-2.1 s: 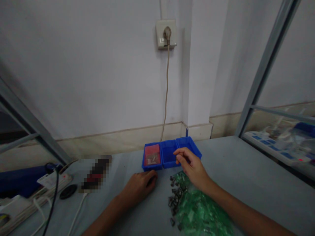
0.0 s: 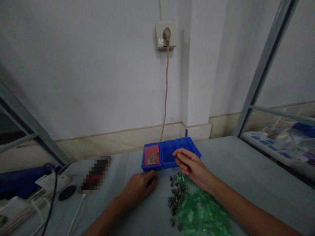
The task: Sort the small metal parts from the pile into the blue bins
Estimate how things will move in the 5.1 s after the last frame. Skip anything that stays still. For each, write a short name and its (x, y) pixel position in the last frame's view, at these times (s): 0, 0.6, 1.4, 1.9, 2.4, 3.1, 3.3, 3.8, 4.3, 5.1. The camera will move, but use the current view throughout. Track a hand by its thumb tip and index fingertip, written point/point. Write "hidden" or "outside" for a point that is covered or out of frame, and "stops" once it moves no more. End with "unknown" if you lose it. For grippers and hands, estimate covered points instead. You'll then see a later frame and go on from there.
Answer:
small dark metal part: (176, 157) (176, 157) (176, 157) (175, 157) (176, 157) (177, 156) (180, 155) (183, 153) (181, 154) (175, 157)
right hand: (177, 154)/(174, 155) (178, 154)/(174, 155) (178, 155)/(174, 156) (177, 156)/(173, 156) (173, 162)/(174, 155) (178, 154)/(176, 157) (180, 152)/(179, 157) (183, 148)/(186, 161) (181, 152)/(181, 158) (177, 158)/(175, 156)

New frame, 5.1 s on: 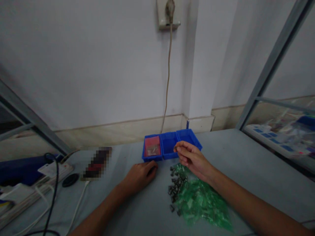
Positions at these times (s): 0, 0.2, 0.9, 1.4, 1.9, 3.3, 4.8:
small dark metal part: (176, 148) (176, 149) (180, 146) (183, 144) (184, 144) (176, 147) (181, 143)
right hand: (178, 149)/(176, 147) (178, 148)/(176, 148) (182, 142)/(181, 148) (183, 140)/(185, 152) (184, 140)/(189, 153) (178, 146)/(178, 147) (183, 141)/(180, 146)

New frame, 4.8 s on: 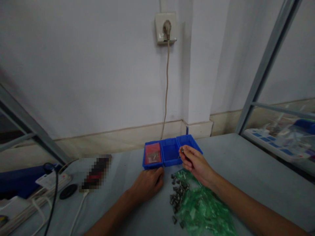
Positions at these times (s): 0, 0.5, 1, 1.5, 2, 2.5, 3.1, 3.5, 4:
right hand: (183, 148)/(181, 152) (181, 152)/(180, 150) (181, 151)/(179, 150) (183, 149)/(181, 155) (184, 147)/(186, 158) (184, 146)/(188, 158) (185, 146)/(185, 155) (181, 151)/(180, 150) (179, 155)/(179, 150)

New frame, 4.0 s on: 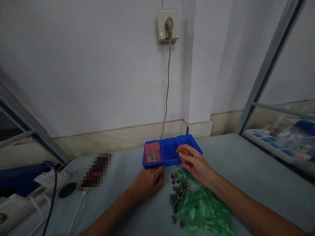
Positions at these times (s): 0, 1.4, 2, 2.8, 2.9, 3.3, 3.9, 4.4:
right hand: (179, 154)/(179, 150) (182, 149)/(182, 152) (180, 154)/(179, 156) (171, 177)/(173, 174) (171, 182)/(174, 177) (173, 180)/(176, 178) (177, 179)/(177, 178) (172, 174)/(175, 175)

